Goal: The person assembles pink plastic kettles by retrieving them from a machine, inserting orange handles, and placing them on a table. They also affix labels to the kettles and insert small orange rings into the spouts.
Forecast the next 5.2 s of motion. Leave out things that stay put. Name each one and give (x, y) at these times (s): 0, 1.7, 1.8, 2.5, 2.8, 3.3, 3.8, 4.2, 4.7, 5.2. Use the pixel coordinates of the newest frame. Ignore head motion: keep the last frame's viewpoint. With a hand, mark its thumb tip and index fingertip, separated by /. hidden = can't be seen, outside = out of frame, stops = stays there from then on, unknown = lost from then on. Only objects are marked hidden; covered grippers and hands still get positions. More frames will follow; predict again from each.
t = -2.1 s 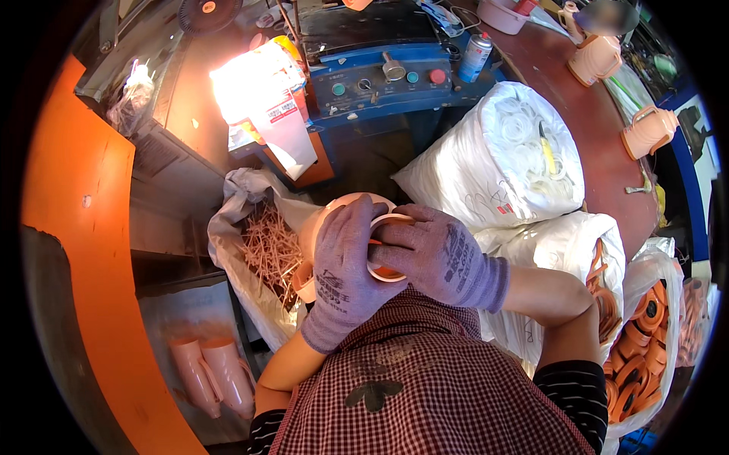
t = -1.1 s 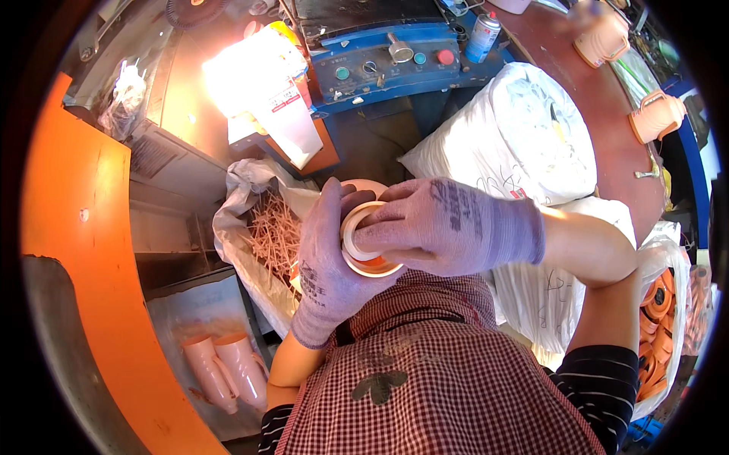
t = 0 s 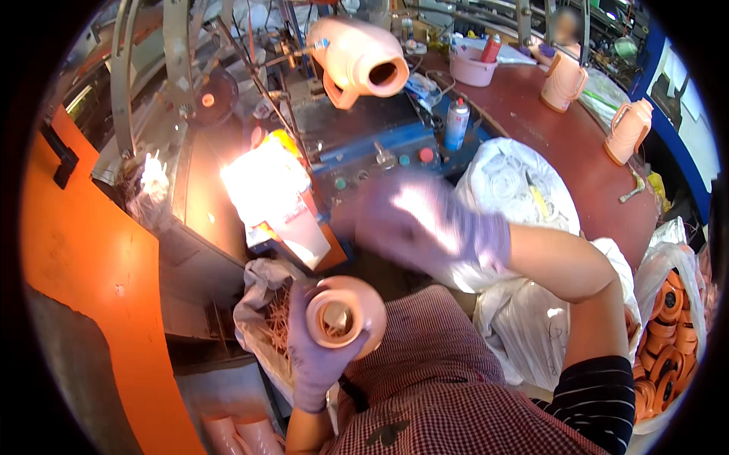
pink plastic kettle: (345, 316) (365, 45) (371, 40) (355, 43) (349, 42) (338, 63) (365, 47) (365, 58) (366, 65) (366, 65)
pink plastic kettle: (355, 59) (563, 328) (566, 327) (527, 314) (503, 295) (502, 273) (507, 215) (527, 302) (495, 299) (445, 300)
left hand: (370, 332)/(311, 282) (373, 95)/(386, 53) (380, 100)/(390, 52) (391, 88)/(408, 70) (389, 89)/(409, 71) (393, 74)/(408, 58) (369, 87)/(404, 62) (379, 88)/(406, 57) (432, 239)/(432, 197) (354, 236)/(359, 219)
right hand: (370, 243)/(346, 220) (508, 303)/(510, 282) (508, 304)/(510, 283) (531, 295)/(535, 270) (514, 279)/(518, 248) (580, 233)/(574, 211) (580, 166)/(574, 159) (503, 198)/(522, 207) (645, 259)/(649, 249) (666, 285)/(674, 278)

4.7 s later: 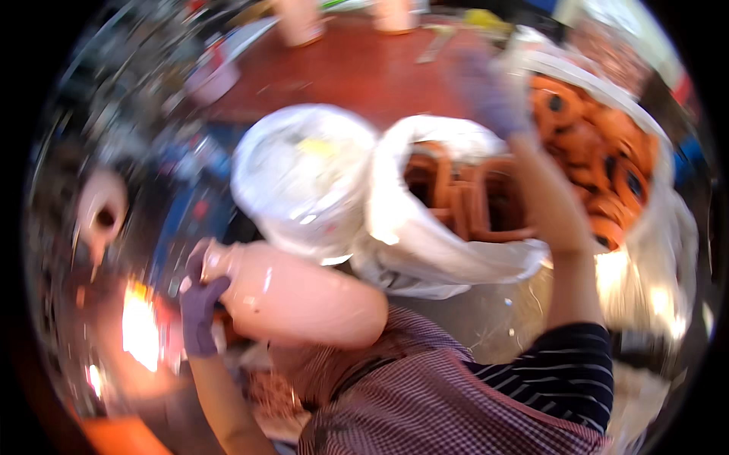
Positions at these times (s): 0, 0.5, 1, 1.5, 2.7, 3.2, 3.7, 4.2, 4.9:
pink plastic kettle: (294, 296) (257, 328) (199, 355) (232, 370) (229, 333) (250, 358) (259, 347) (190, 377) (171, 394)
round orange kettle base: hidden hidden (384, 342) (332, 287) (239, 269) (354, 290) (346, 314) hidden hidden
orange U-shaped handle: hidden hidden hidden hidden hidden hidden hidden (408, 153) (183, 376)
left hand: (224, 282)/(207, 246) (187, 322)/(185, 304) (165, 394)/(155, 369) (244, 411)/(247, 395) (241, 384)/(226, 373) (189, 406)/(170, 384) (200, 366)/(166, 341) (246, 372)/(192, 344) (233, 373)/(187, 357)
right hand: (479, 100)/(479, 85) (547, 98)/(553, 85) (373, 331)/(356, 326) (317, 264)/(314, 256) (275, 292)/(245, 259) (323, 257)/(318, 256) (436, 229)/(430, 204) (374, 142)/(351, 145) (227, 396)/(216, 372)

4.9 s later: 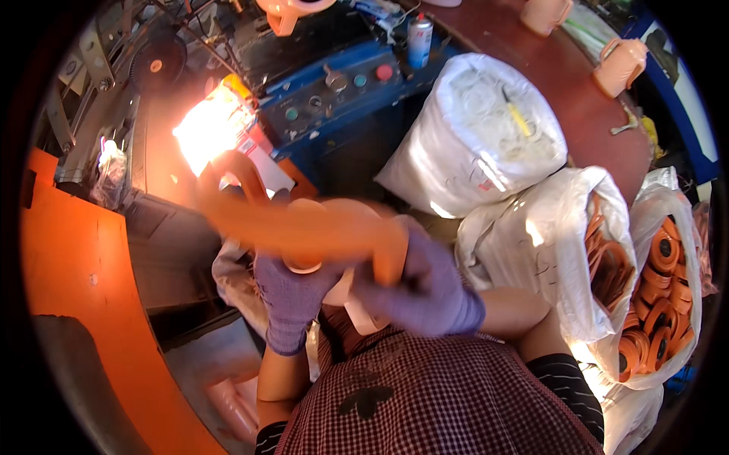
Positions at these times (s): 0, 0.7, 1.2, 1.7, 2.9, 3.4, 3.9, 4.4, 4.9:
pink plastic kettle: (336, 250) (347, 269) (392, 276) (401, 269) (574, 74) (554, 42) (529, 11) stops
pink plastic kettle: hidden (259, 403) (259, 403) (259, 403) (259, 403) (259, 403) (261, 405) (208, 351) (214, 302)
orange U-shaped handle: (298, 225) (306, 156) (358, 148) (358, 134) hidden hidden hidden hidden hidden
left hand: (328, 255)/(282, 203) (382, 311)/(326, 242) (348, 236)/(366, 219) (355, 213)/(365, 209) (276, 298)/(275, 295) (297, 380)/(291, 387) (294, 404)/(277, 408) (224, 377)/(219, 371) (265, 288)/(273, 280)
right hand: (362, 288)/(354, 248) (364, 194)/(340, 196) (441, 182)/(450, 206) (455, 164)/(432, 172) (615, 92)/(620, 102) (586, 65)/(592, 67) (415, 80)/(408, 65) (245, 139)/(247, 129) (259, 159)/(259, 154)

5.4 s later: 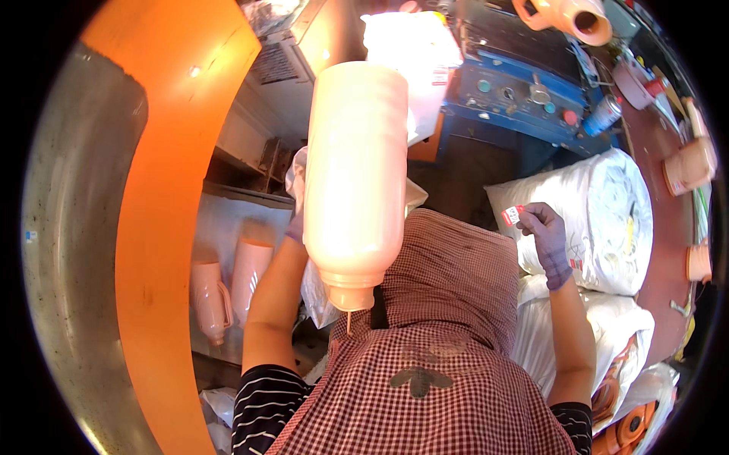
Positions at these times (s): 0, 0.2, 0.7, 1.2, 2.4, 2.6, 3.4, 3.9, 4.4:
pink plastic kettle: (357, 182) (393, 187) (492, 241) (492, 229) (545, 291) (570, 293) (353, 158) (566, 214) (578, 223)
red and white label: (513, 215) (518, 216) (490, 232) (473, 230) hidden hidden hidden hidden hidden
thin pink plastic sprue: (349, 323) (341, 308) (318, 261) (317, 261) (411, 244) hidden hidden hidden hidden
left hand: (327, 161)/(339, 158) (348, 154)/(354, 156) (431, 256)/(426, 227) (432, 261)/(428, 231) (369, 321)/(456, 185) (368, 335)/(468, 206) (362, 174)/(282, 89) (502, 259)/(500, 175) (500, 279)/(514, 217)
right hand: (524, 213)/(522, 210) (534, 217)/(533, 215) (501, 236)/(500, 234) (480, 234)/(484, 233) (406, 304)/(400, 274) (399, 303)/(392, 282) (624, 222)/(626, 228) (525, 258)/(525, 231) (488, 276)/(484, 260)

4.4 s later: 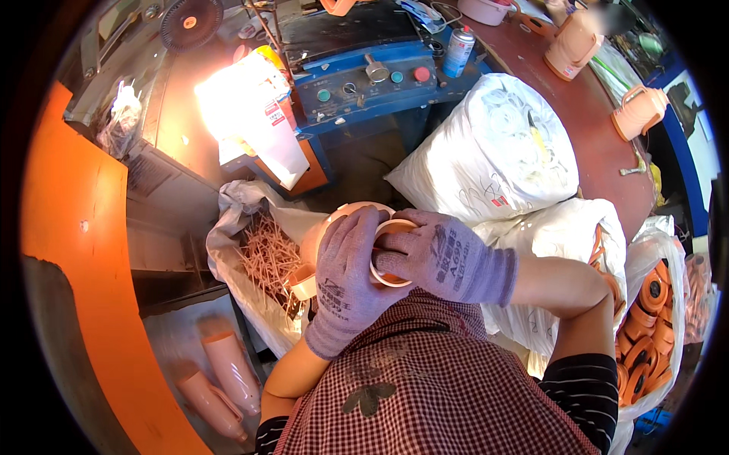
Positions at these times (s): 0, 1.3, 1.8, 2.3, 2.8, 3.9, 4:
pink plastic kettle: (339, 5) (339, 5) (339, 5) (339, 5) outside (519, 43) (522, 79)
pink plastic kettle: (347, 245) (326, 227) (319, 235) (323, 232) (312, 248) (219, 185) (209, 155)
left hand: (410, 272)/(384, 214) (335, 241)/(281, 186) (330, 253)/(277, 205) (332, 246)/(290, 204) (315, 269)/(266, 216) (184, 246)/(82, 206) (166, 224)/(68, 192)
right hand: (396, 276)/(382, 265) outside (341, 130)/(337, 126) (331, 108)/(326, 99) outside (526, 183)/(513, 145) (530, 198)/(522, 160)

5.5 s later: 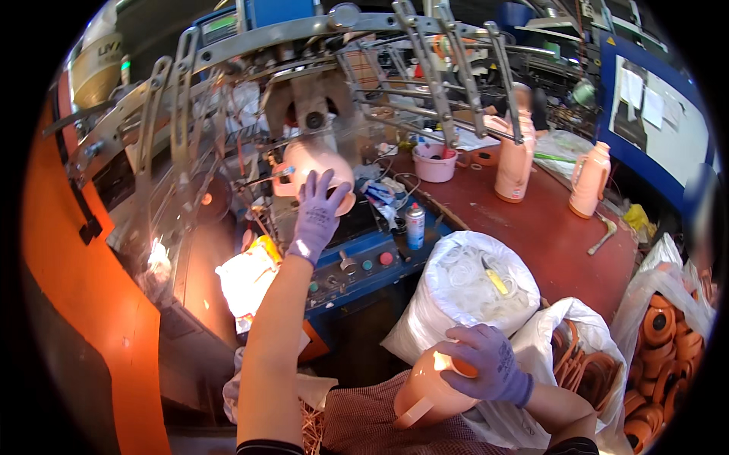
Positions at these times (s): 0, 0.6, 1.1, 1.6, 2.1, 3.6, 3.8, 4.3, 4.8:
pink plastic kettle: (439, 384) (448, 369) (449, 370) (453, 383) (407, 380) (338, 382) (354, 387) (369, 394) (344, 390)
round orange kettle base: hidden hidden hidden hidden hidden (422, 329) (397, 328) (422, 365) (456, 378)
left hand: (333, 208)/(347, 188) (329, 213)/(343, 191) (327, 214)/(344, 191) (357, 242)/(359, 199) (384, 363)/(382, 335) (307, 423)/(279, 403) (301, 423)/(294, 409) (294, 405)/(310, 399) (240, 375)/(236, 359)
right hand: (448, 372)/(443, 350) (452, 354)/(449, 332) (453, 353)/(453, 330) (455, 361)/(461, 328) (635, 349)/(636, 348) (433, 342)/(436, 329) (406, 356)/(408, 323) (430, 420)/(431, 376) (449, 362)/(444, 353)

